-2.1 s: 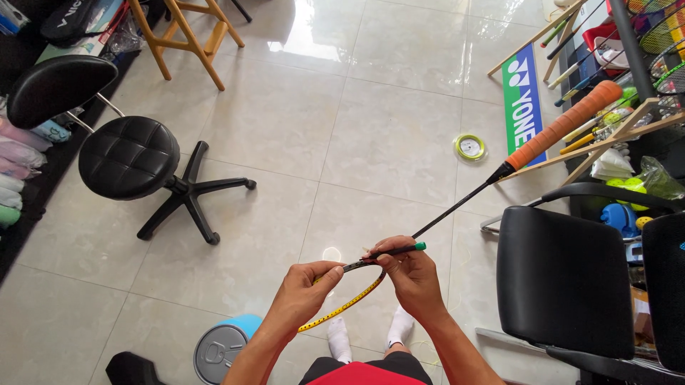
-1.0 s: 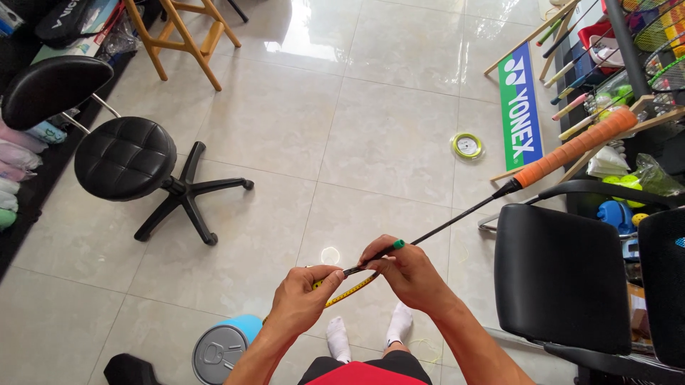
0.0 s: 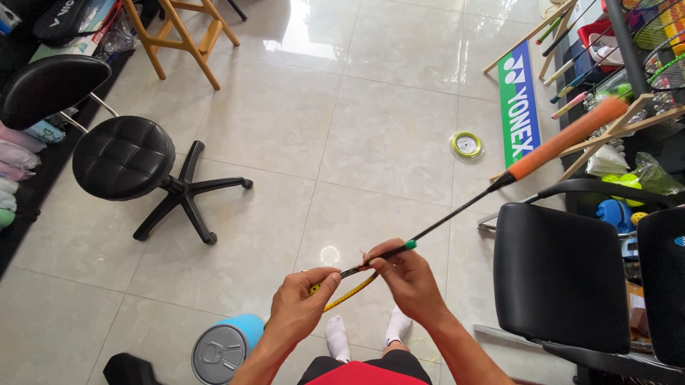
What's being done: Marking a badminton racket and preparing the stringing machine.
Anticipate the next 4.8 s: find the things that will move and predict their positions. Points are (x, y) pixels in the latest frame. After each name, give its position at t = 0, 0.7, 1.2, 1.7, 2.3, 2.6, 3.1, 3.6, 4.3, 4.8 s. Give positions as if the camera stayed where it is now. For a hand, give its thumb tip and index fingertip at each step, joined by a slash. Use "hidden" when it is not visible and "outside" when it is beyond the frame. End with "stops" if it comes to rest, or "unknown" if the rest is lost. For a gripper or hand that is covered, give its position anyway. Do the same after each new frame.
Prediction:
badminton racket with orange grip: (435, 226) (412, 222) (410, 216) (415, 219) (424, 218) (424, 220) (424, 225) (426, 226) (416, 217) (411, 225)
black pen-like tool with green cap: (391, 253) (376, 256) (378, 257) (377, 255) (385, 254) (384, 257) (378, 259) (376, 256) (427, 248) (395, 252)
left hand: (335, 276)/(337, 276) (333, 277)/(336, 280) (333, 271)/(340, 282) (334, 271)/(339, 277) (334, 272)/(336, 273) (334, 272)/(336, 275) (333, 275)/(336, 276) (332, 276)/(335, 276) (339, 265)/(345, 267) (335, 266)/(342, 263)
right hand: (374, 262)/(371, 258) (364, 263)/(361, 259) (361, 265)/(360, 259) (362, 265)/(359, 260) (369, 261)/(366, 255) (369, 266)/(365, 260) (366, 267)/(361, 263) (363, 265)/(360, 262) (409, 249)/(407, 244) (378, 261)/(376, 259)

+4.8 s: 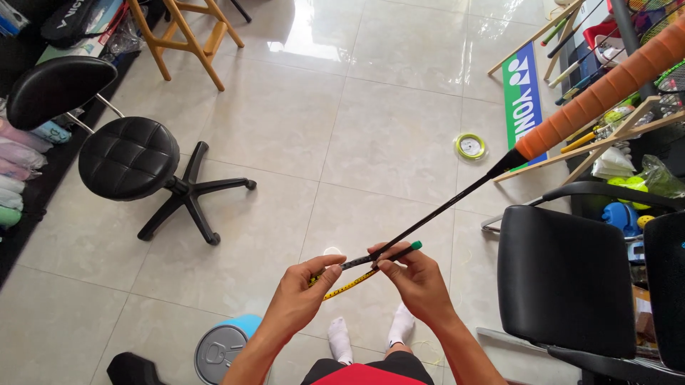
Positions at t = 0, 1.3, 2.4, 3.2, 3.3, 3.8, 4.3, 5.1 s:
badminton racket with orange grip: (415, 227) (404, 231) (398, 221) (416, 224) (428, 226) (421, 212) (425, 216) (397, 214)
black pen-like tool with green cap: (399, 255) (406, 269) (396, 261) (386, 263) (385, 261) (380, 253) (383, 256) (403, 258)
left hand: (339, 267)/(345, 264) (333, 276)/(343, 281) stops
right hand: (382, 263)/(380, 261) (386, 271)/(389, 262) (380, 262)/(379, 252) (374, 266)/(374, 258) (373, 264)/(374, 255) (368, 259)/(370, 255) (367, 260)/(371, 258) (383, 261)/(384, 252)

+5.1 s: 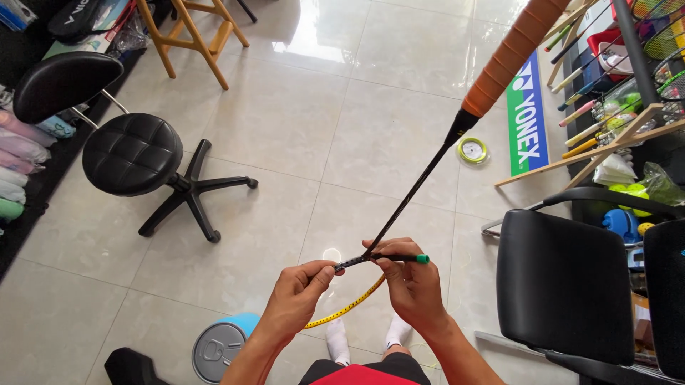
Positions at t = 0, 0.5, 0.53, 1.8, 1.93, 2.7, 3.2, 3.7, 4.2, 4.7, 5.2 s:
badminton racket with orange grip: (396, 214) (400, 220) (400, 221) (417, 224) (421, 222) (413, 218) (401, 216) (407, 222) (414, 224) (420, 217) (413, 210)
black pen-like tool with green cap: (401, 258) (400, 263) (400, 263) (392, 266) (391, 261) (383, 255) (400, 259) (398, 263) (390, 266) (388, 256) (383, 251)
right hand: (382, 260)/(382, 252) (380, 265)/(381, 256) (379, 265)/(380, 256) (379, 270)/(373, 263) (376, 266)/(373, 257) (371, 259)/(368, 251) (380, 262)/(379, 253) (379, 264)/(376, 256) (376, 268)/(373, 259) (370, 260)/(373, 253) (366, 256)/(368, 250)

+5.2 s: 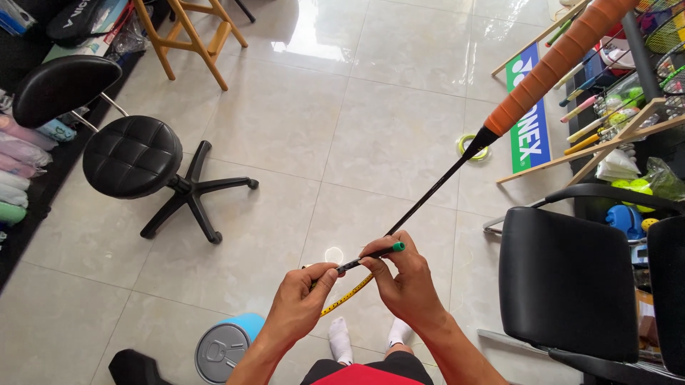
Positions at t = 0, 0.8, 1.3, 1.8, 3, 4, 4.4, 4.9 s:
badminton racket with orange grip: (412, 211) (415, 217) (416, 219) (417, 218) (418, 216) (410, 211) (409, 214) (420, 223)
black pen-like tool with green cap: (382, 252) (390, 258) (387, 257) (395, 261) (383, 257) (381, 257) (379, 259) (374, 259)

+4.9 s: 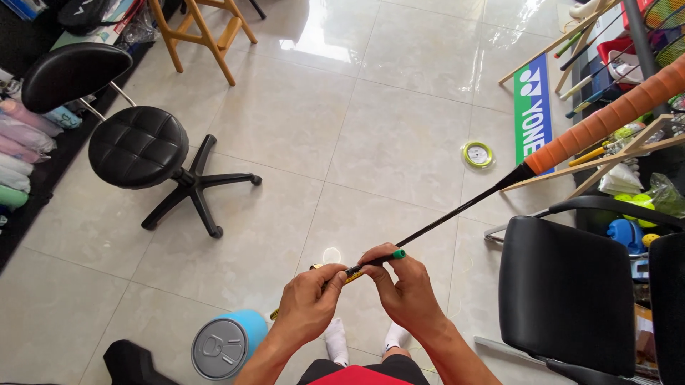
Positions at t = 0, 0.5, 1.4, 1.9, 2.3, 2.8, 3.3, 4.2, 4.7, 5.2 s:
black pen-like tool with green cap: (382, 260) (381, 259) (391, 261) (389, 264) (382, 268) (378, 264) (398, 258) (396, 263) (398, 265) (392, 267)
right hand: (367, 265)/(365, 262) (362, 264)/(367, 263) (372, 268)/(372, 262) (372, 269)/(371, 264) (364, 273)/(367, 265) (358, 266)/(362, 262) (374, 260)/(378, 256) (372, 265)/(371, 262) stops

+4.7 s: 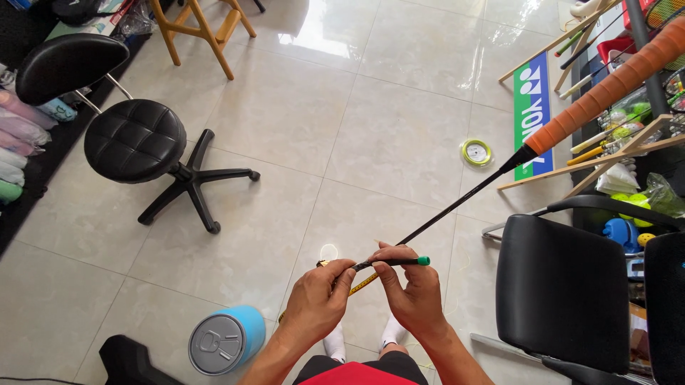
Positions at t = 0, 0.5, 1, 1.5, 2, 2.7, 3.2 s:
badminton racket with orange grip: (429, 222) (433, 225) (432, 228) (431, 227) (423, 218) (423, 219) (411, 223)
black pen-like tool with green cap: (400, 262) (394, 265) (391, 268) (394, 262) (411, 248) (403, 256) (403, 257)
right hand: (376, 263)/(374, 258) (371, 267)/(374, 263) (366, 269)/(371, 267) (371, 264)/(374, 263) (390, 249)/(389, 244) (379, 258)/(379, 254) (380, 259)/(379, 258)

